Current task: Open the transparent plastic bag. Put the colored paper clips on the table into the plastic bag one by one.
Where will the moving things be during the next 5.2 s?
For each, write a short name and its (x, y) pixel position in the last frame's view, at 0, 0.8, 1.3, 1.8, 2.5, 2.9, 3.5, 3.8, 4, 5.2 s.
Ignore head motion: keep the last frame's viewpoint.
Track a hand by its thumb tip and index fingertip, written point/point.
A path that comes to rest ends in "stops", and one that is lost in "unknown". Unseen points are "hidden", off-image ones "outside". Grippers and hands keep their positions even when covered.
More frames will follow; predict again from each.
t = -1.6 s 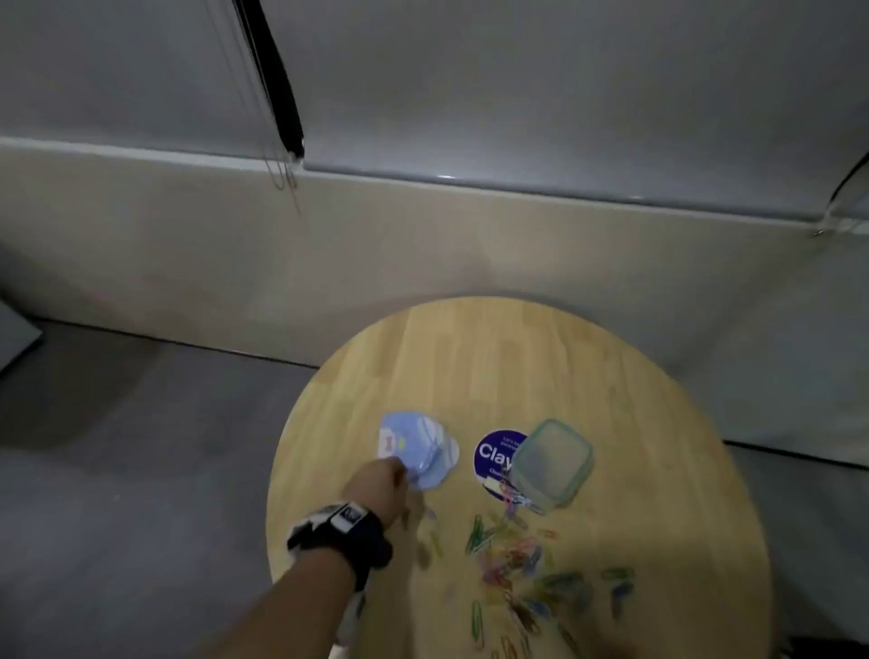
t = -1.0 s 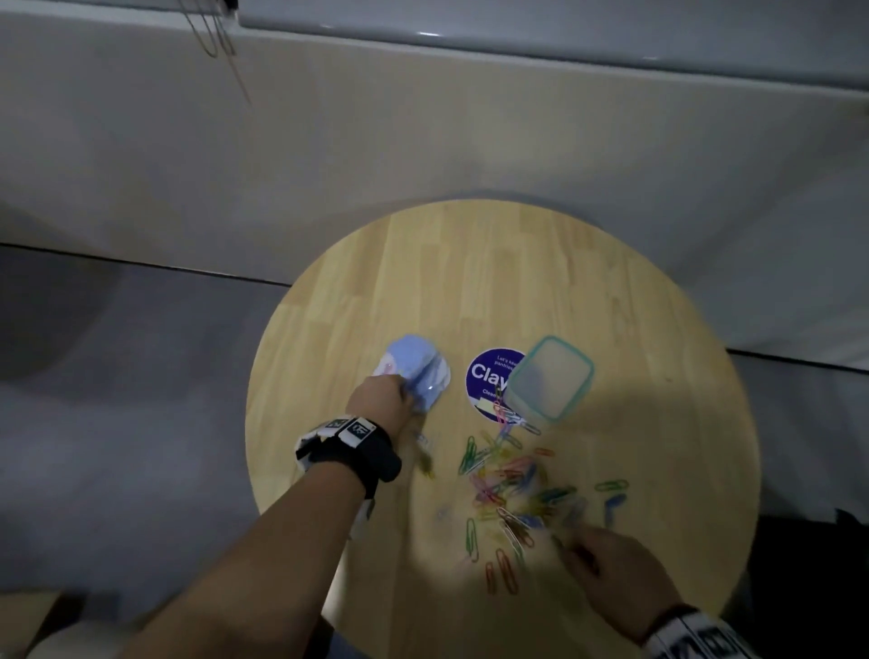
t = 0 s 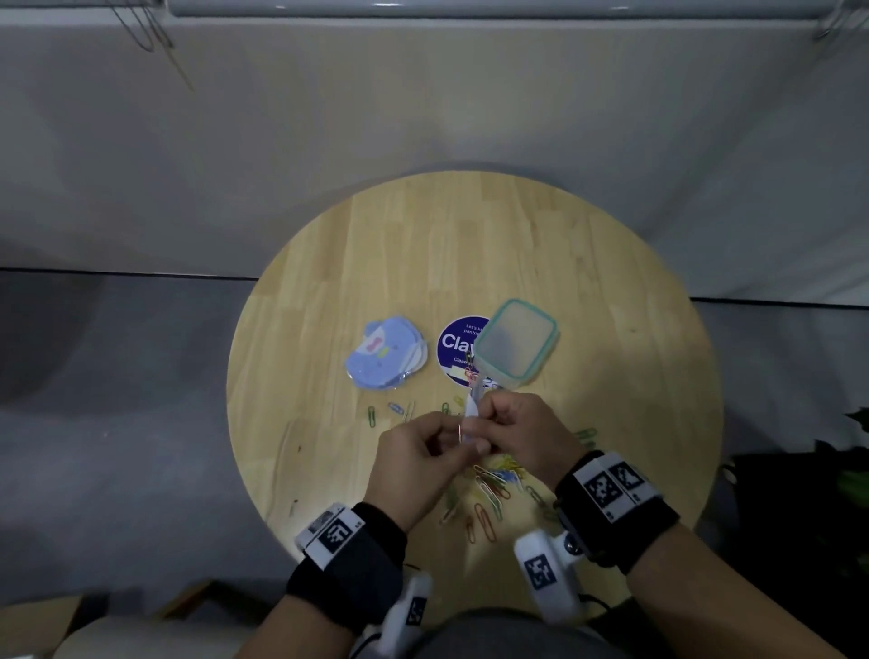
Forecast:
small transparent bluish plastic bag: (472, 412) (474, 440) (456, 435) (435, 410) (463, 436) (461, 441) (475, 464) (486, 462) (480, 466) (434, 492)
left hand: (480, 444)/(476, 432) (478, 460)/(462, 473) (457, 450)/(449, 414) (471, 464)/(473, 421) (471, 472)/(457, 405) (478, 479)/(456, 405) (489, 485)/(484, 416) (480, 480)/(484, 428) (484, 485)/(485, 429) (447, 522)/(428, 471)
right hand: (465, 424)/(481, 433) (476, 444)/(491, 460) (480, 440)/(488, 439) (472, 449)/(457, 454) (461, 425)/(448, 434) (463, 413)/(440, 436) (456, 427)/(446, 478) (469, 421)/(437, 481) (474, 405)/(433, 465) (548, 486)/(546, 437)

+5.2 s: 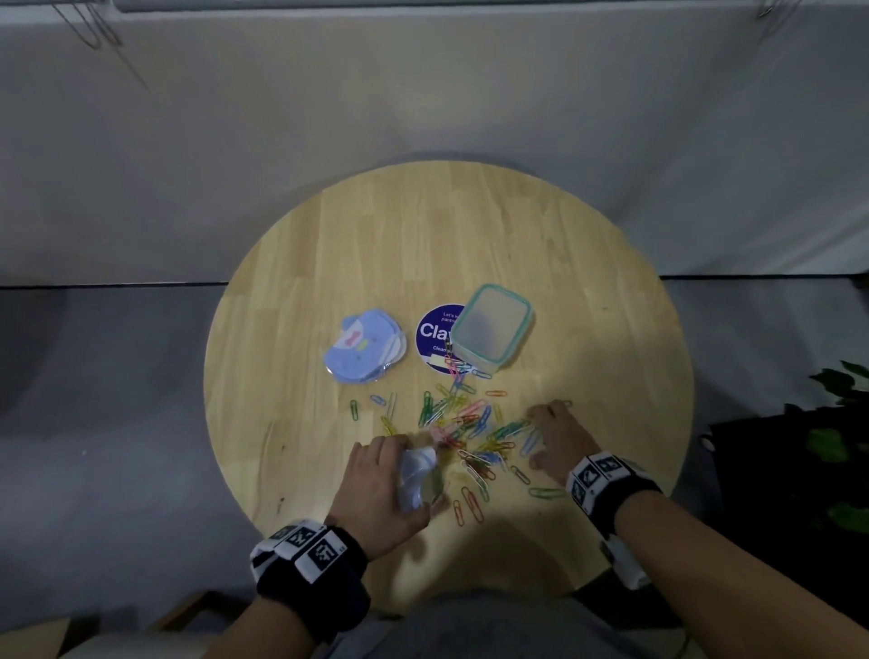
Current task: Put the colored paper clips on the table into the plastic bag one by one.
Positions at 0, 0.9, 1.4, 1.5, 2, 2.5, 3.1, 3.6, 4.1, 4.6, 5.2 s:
small transparent bluish plastic bag: (418, 477) (453, 440) (448, 429) (442, 430) (403, 460) (437, 447) (455, 439) (461, 429) (408, 434) (396, 451) (451, 441)
bunch of white and red paper clips: hidden hidden hidden hidden hidden hidden hidden hidden hidden (469, 448) (482, 408)
left hand: (433, 505)/(411, 458) (471, 467)/(448, 408) (472, 457)/(439, 411) (466, 456)/(435, 409) (427, 483)/(393, 441) (448, 477)/(429, 416) (469, 465)/(447, 409) (494, 460)/(454, 393) (434, 465)/(394, 403) (420, 481)/(378, 418) (465, 470)/(439, 399)
right hand: (531, 463)/(527, 417) (469, 407)/(460, 405) (511, 361)/(508, 357) (537, 389)/(542, 367) (473, 452)/(475, 424) (474, 444)/(471, 434) (506, 435)/(505, 426) (470, 410)/(457, 402) (533, 466)/(536, 399) (481, 454)/(477, 433) (485, 427)/(488, 412)

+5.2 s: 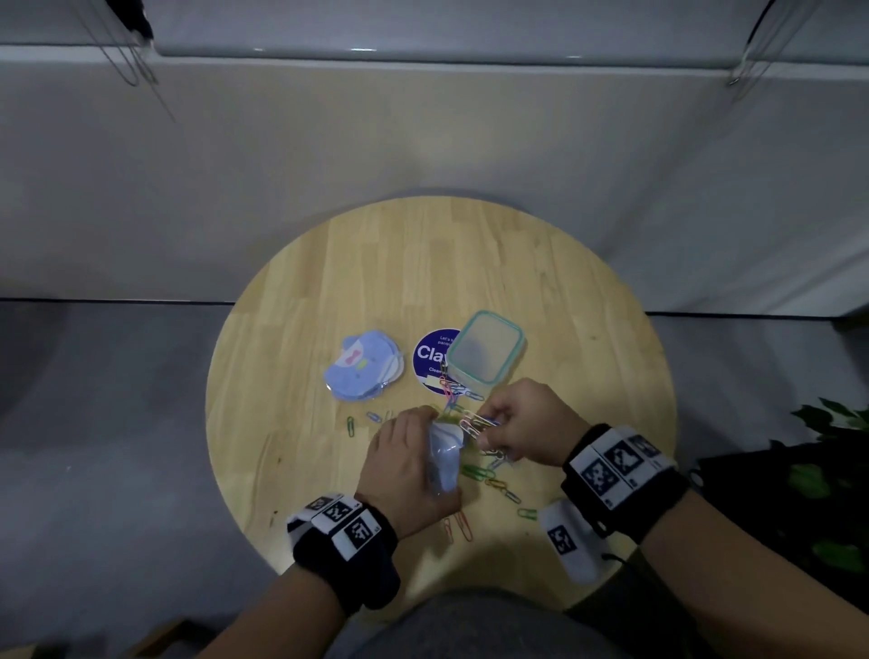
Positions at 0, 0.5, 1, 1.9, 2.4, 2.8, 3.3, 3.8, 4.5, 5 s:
small transparent bluish plastic bag: (444, 455) (459, 442) (462, 437) (455, 446) (412, 457) (396, 472) (432, 456) (436, 451) (399, 437) (382, 461)
bunch of white and red paper clips: (474, 424) (453, 401) hidden hidden hidden hidden hidden hidden hidden hidden
bunch of blue paper clips: (495, 458) (495, 458) (495, 458) (495, 458) (495, 458) (455, 468) (419, 434) hidden hidden hidden
left hand: (456, 484)/(433, 415) (485, 464)/(445, 401) (489, 465)/(449, 402) (471, 477)/(436, 403) (440, 490)/(396, 413) (420, 502)/(379, 433) (451, 467)/(419, 417) (460, 478)/(425, 405) (427, 460)/(384, 400) (408, 486)/(369, 420)
right hand: (477, 442)/(479, 428) (456, 427)/(465, 410) (492, 388)/(485, 381) (503, 389)/(491, 388) (500, 487)/(488, 452) (483, 466)/(476, 459) (458, 440)/(449, 430) (454, 430)/(428, 438) (547, 491)/(540, 484) (473, 456)/(474, 450)

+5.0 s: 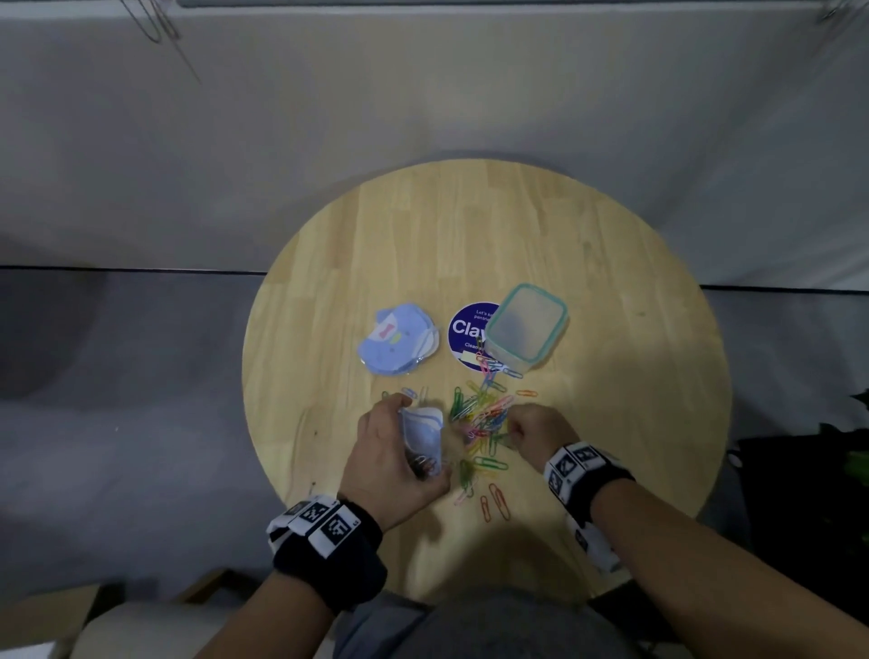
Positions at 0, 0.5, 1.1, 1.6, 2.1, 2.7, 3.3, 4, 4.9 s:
small transparent bluish plastic bag: (422, 440) (428, 439) (451, 435) (485, 421) (489, 404) (503, 405) (492, 396) (487, 405) (427, 440)
bunch of pink and blue paper clips: (494, 419) (487, 433) (508, 430) (506, 390) (517, 364) hidden hidden hidden hidden
left hand: (450, 466)/(408, 397) (452, 467)/(413, 397) (472, 465)/(437, 394) (506, 454)/(472, 382) (515, 435)/(475, 366) (520, 432)/(493, 361) (526, 432)/(479, 359) (514, 439)/(475, 364) (451, 472)/(413, 401)
right hand: (511, 435)/(512, 428) (509, 436)/(504, 421) (520, 439)/(520, 434) (509, 387)/(514, 376) (526, 369)/(520, 359) (521, 387)/(511, 384) (496, 419)/(487, 405) (493, 414)/(497, 417) (524, 385)/(516, 369)

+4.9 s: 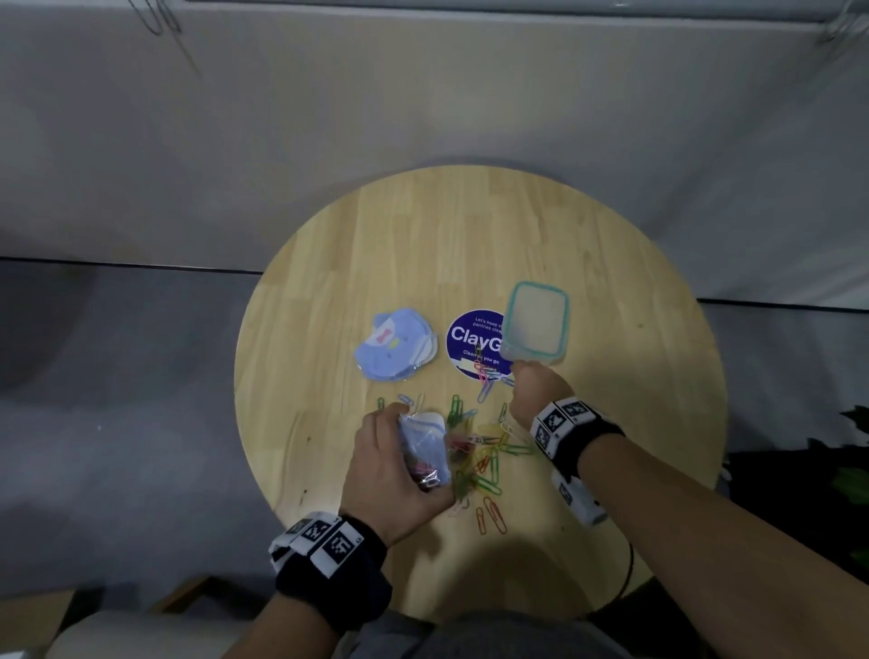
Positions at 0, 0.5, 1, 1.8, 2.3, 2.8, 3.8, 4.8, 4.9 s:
small transparent bluish plastic bag: (425, 450) (421, 433) (429, 447) (486, 427) (505, 422) (514, 424) (497, 410) (503, 418) (501, 423)
bunch of pink and yellow paper clips: (489, 380) (482, 385) (484, 411) (506, 383) (527, 345) (548, 351) (504, 366) hidden hidden
left hand: (449, 483)/(411, 409) (442, 465)/(407, 397) (449, 481)/(415, 411) (510, 461)/(469, 385) (532, 458)/(489, 389) (541, 453)/(509, 402) (531, 436)/(500, 388) (534, 451)/(492, 367) (535, 457)/(491, 372)
right hand: (522, 395)/(515, 378) (504, 423)/(473, 386) (494, 423)/(492, 403) (498, 385)/(506, 366) (520, 343)/(534, 325) (544, 341)/(550, 327) (502, 371)/(509, 360) (504, 406)/(492, 416) (503, 413)/(486, 429)

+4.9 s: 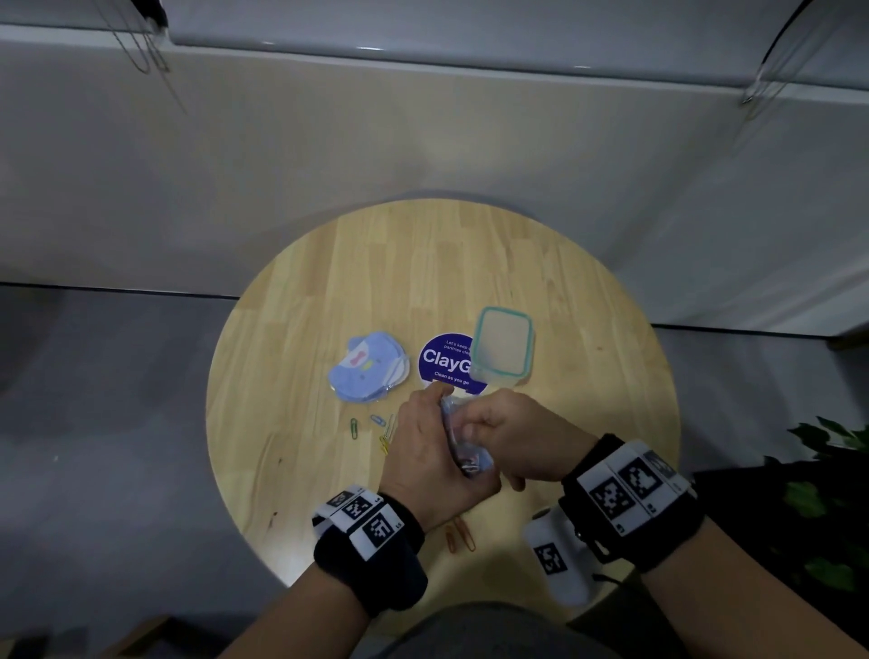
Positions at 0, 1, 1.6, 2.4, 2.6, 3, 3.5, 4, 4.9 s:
small transparent bluish plastic bag: (464, 438) (397, 450) (387, 455) (449, 440) (445, 441) (390, 438) (380, 463) (414, 468) (439, 432)
bunch of mixed-color paper clips: hidden (451, 454) (437, 453) (447, 407) hidden hidden hidden hidden hidden
bunch of yellow and green paper clips: hidden hidden hidden hidden hidden (467, 476) (440, 472) (475, 460) hidden
left hand: (496, 469)/(455, 390) (424, 478)/(386, 424) (413, 488)/(375, 424) (476, 474)/(439, 404) (470, 472)/(438, 416) (428, 466)/(379, 404) (409, 494)/(370, 434) (438, 502)/(397, 428) (471, 482)/(423, 408)
right hand: (465, 427)/(449, 443) (490, 438)/(491, 419) (453, 459)/(445, 454) (454, 409)/(446, 401) (460, 401)/(459, 394) (470, 511)/(480, 456) (453, 487)/(449, 467) (476, 468)/(477, 456) (420, 471)/(417, 455)

